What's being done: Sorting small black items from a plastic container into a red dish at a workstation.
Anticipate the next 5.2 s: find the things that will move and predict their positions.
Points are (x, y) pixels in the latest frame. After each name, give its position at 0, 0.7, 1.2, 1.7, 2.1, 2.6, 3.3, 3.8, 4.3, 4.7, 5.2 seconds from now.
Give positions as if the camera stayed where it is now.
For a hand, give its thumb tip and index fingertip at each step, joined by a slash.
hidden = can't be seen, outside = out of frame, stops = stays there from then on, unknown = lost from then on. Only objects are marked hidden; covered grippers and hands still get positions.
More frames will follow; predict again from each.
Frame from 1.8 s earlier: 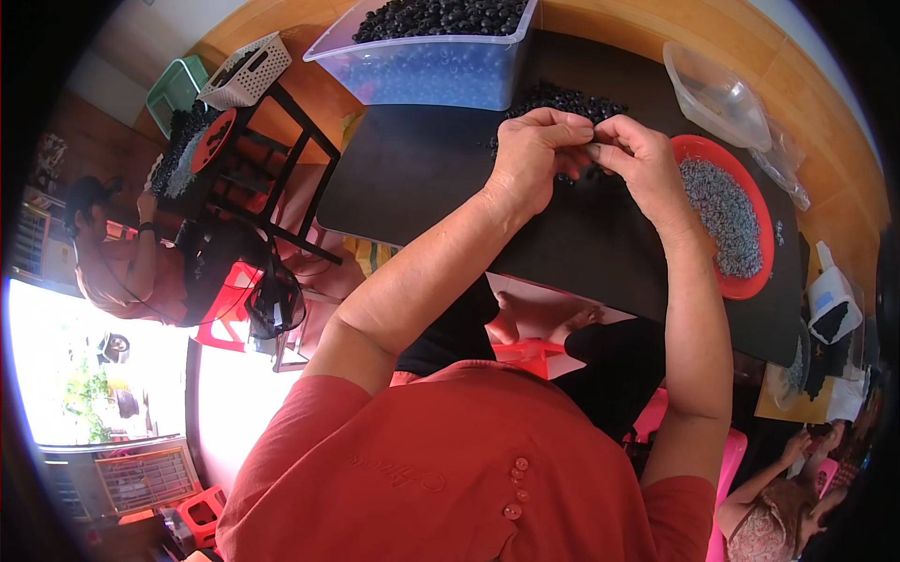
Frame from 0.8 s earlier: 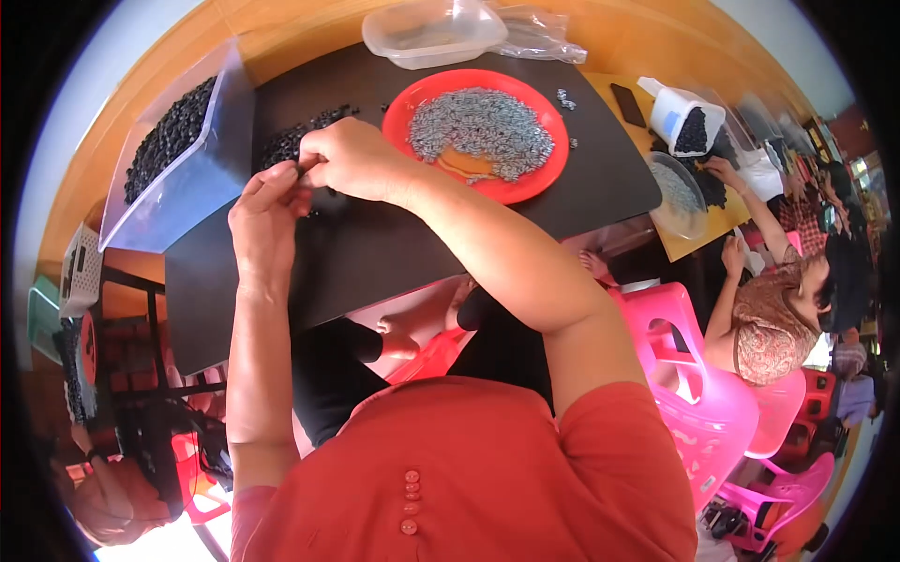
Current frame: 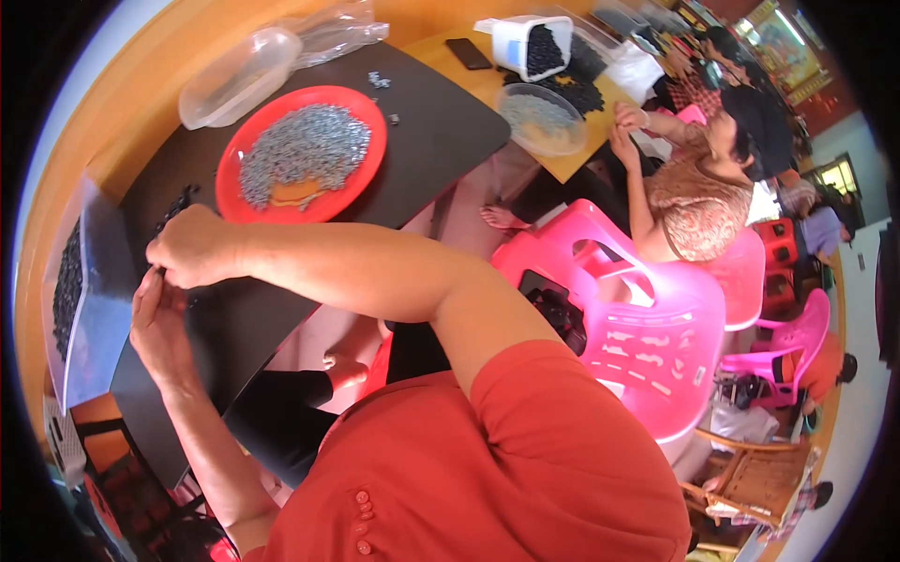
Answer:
small black plastic cap: (157, 270) (202, 216) (177, 252) (159, 281) (164, 279) (181, 251) (160, 272) (166, 266) (172, 264) (167, 264) (165, 265)
left hand: (150, 280)/(155, 265) (195, 228)/(198, 216) (179, 268)/(186, 248) (151, 291)/(155, 264) (158, 287)/(165, 259) (171, 264)/(176, 246) (152, 280)/(155, 256) (159, 273)/(162, 259) (174, 273)/(167, 264) (168, 274)/(163, 265) (163, 277)/(160, 268)
right hand: (172, 278)/(169, 267) (224, 211)/(219, 213) (196, 247)/(187, 244) (168, 279)/(168, 268) (178, 287)/(173, 268) (185, 232)/(175, 230) (168, 212)/(166, 203) (175, 256)/(163, 257) (185, 254)/(172, 255) (180, 247)/(166, 245) (184, 253)/(170, 253)

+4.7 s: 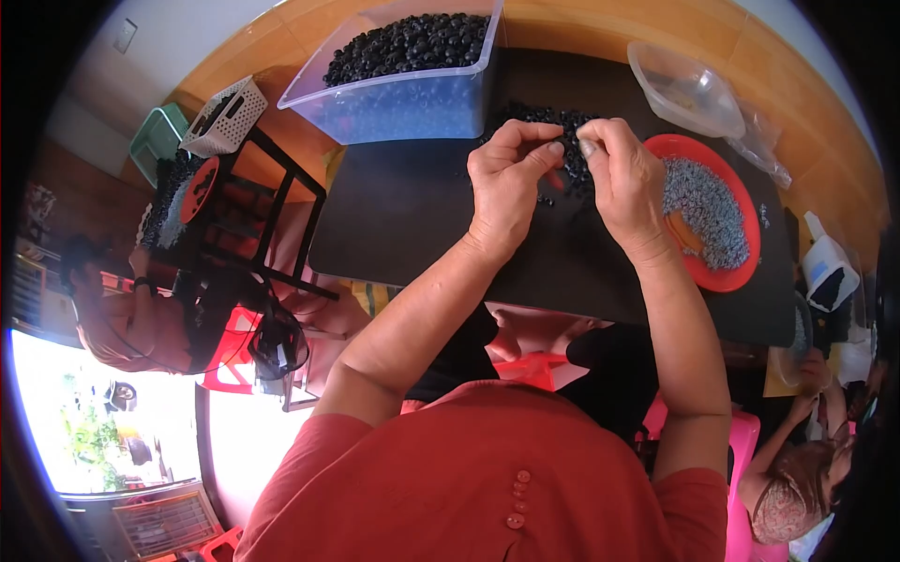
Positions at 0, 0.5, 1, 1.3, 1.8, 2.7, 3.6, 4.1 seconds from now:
left hand: (559, 148)/(559, 137) (553, 144)/(553, 134) (538, 139)/(541, 130) (558, 151)/(564, 146) (596, 202)/(604, 196) (589, 244)/(603, 238) (617, 233)/(621, 223) (610, 207)/(611, 199)
right hand: (592, 147)/(588, 133) (581, 152)/(576, 139) (570, 178)/(565, 175) (700, 202)/(699, 195) (710, 251)/(707, 245) (698, 226)/(688, 211) (706, 245)/(704, 234) (705, 229)/(699, 215)

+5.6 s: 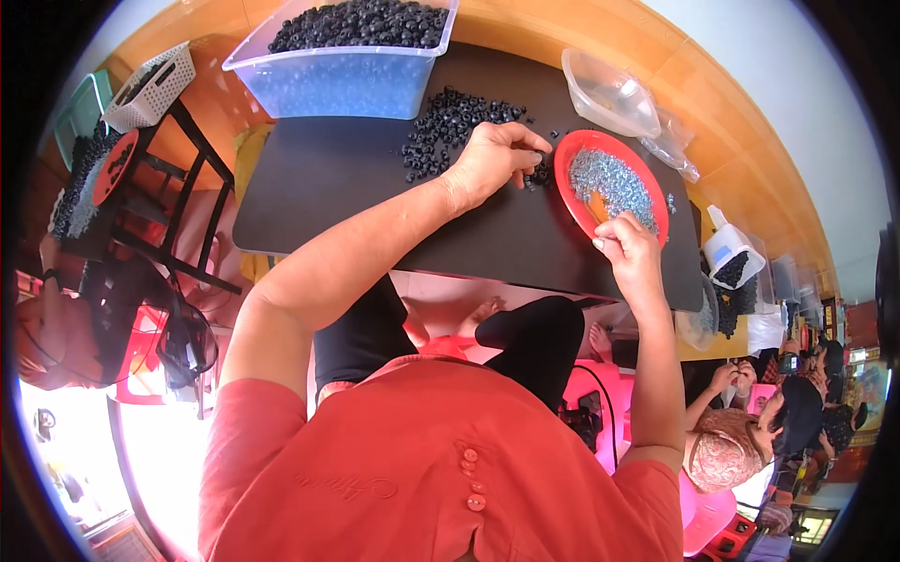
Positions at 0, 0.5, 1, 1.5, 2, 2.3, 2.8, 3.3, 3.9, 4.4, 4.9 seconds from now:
small black plastic cap: hidden (535, 166) (511, 167) (507, 171) (486, 162) (405, 173) (409, 171) (426, 176) (455, 180) stops
left hand: (536, 164)/(545, 154) (520, 161)/(535, 160) (497, 163)/(507, 162) (494, 167)/(503, 167) (473, 161)/(484, 158) (392, 174)/(404, 168) (395, 172)/(409, 160) (417, 174)/(428, 168) (444, 179)/(451, 173) stops
right hand: (601, 240)/(604, 232) (553, 160)/(550, 152) (519, 165)/(518, 158) (515, 174)/(511, 161) (522, 177)/(523, 167) (518, 204)/(516, 198) (459, 168)/(459, 162) (468, 176)/(466, 169) (462, 186)/(457, 174) stops

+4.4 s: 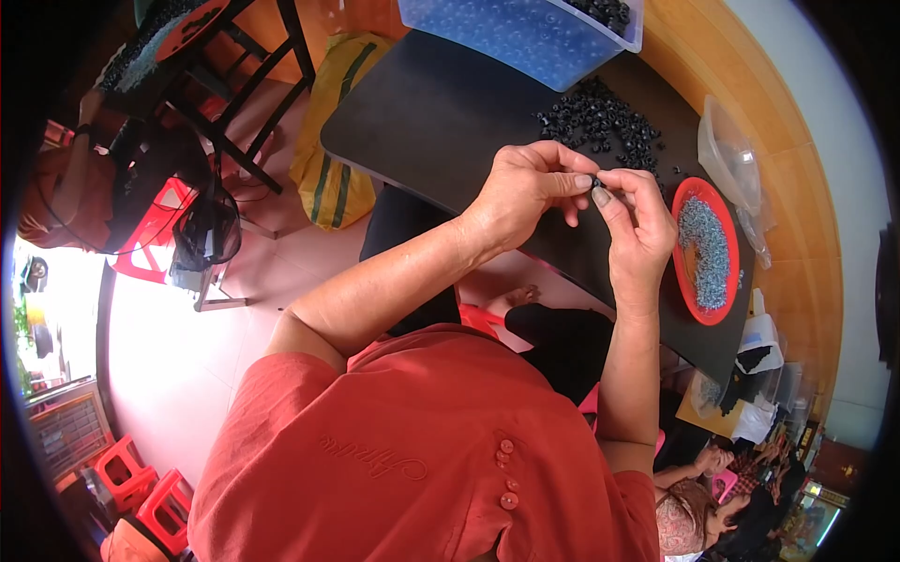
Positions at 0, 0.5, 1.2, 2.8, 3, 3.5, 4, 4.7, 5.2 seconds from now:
right hand: (602, 190)/(606, 180) (607, 188)/(608, 176) (605, 185)/(608, 174) (594, 189)/(607, 175) (597, 191)/(611, 177) (594, 195)/(605, 182) (598, 206)/(606, 187) (586, 201)/(601, 186) (591, 198)/(605, 192)

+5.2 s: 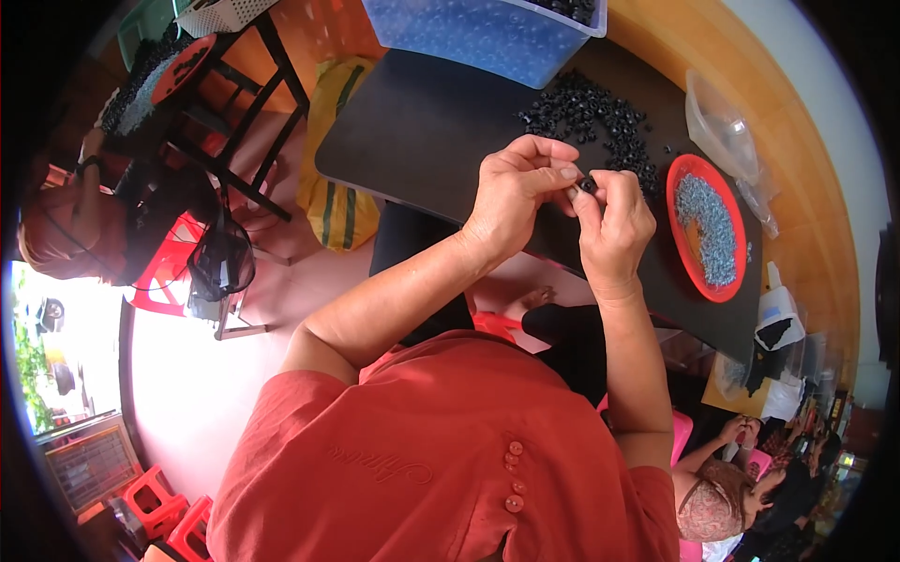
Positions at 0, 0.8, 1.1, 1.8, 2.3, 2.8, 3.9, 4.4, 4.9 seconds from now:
small black plastic cap: hidden hidden hidden hidden (646, 182) hidden (597, 194) (599, 194) hidden
left hand: (567, 166)/(571, 155) (529, 158)/(522, 107) (553, 164)/(541, 103) (576, 153)/(579, 116) (629, 198)/(642, 165) (610, 205)/(620, 192) (590, 197)/(609, 187) (594, 200)/(608, 187) (707, 212)/(699, 223)
right hand: (581, 190)/(594, 182) (609, 109)/(602, 94) (605, 135)/(599, 116) (610, 136)/(610, 130) (660, 184)/(657, 157) (688, 237)/(690, 231) (691, 234)/(695, 230) (702, 234)/(704, 229) (717, 228)/(722, 224)

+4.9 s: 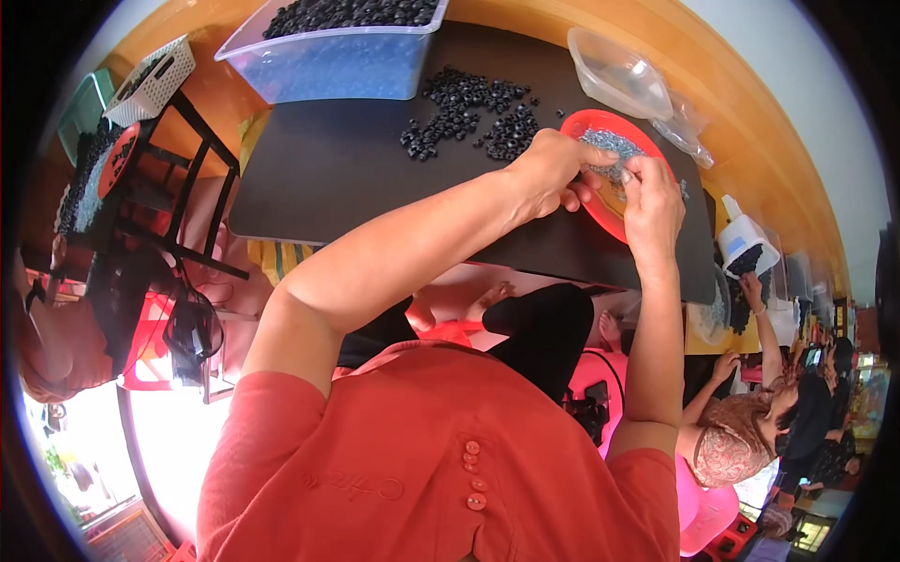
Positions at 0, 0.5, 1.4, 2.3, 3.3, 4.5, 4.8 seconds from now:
left hand: (608, 158)/(605, 173) (634, 172)/(630, 182) (626, 174)/(618, 181) (596, 178)/(593, 172) (601, 198)/(603, 191) (626, 173)/(626, 179) (626, 176)/(627, 179)
right hand: (630, 172)/(634, 166) (646, 180)/(650, 175) (640, 184)/(642, 170) (622, 194)/(622, 186) (641, 197)/(642, 194) (643, 194)/(648, 183) (642, 191)/(645, 181)

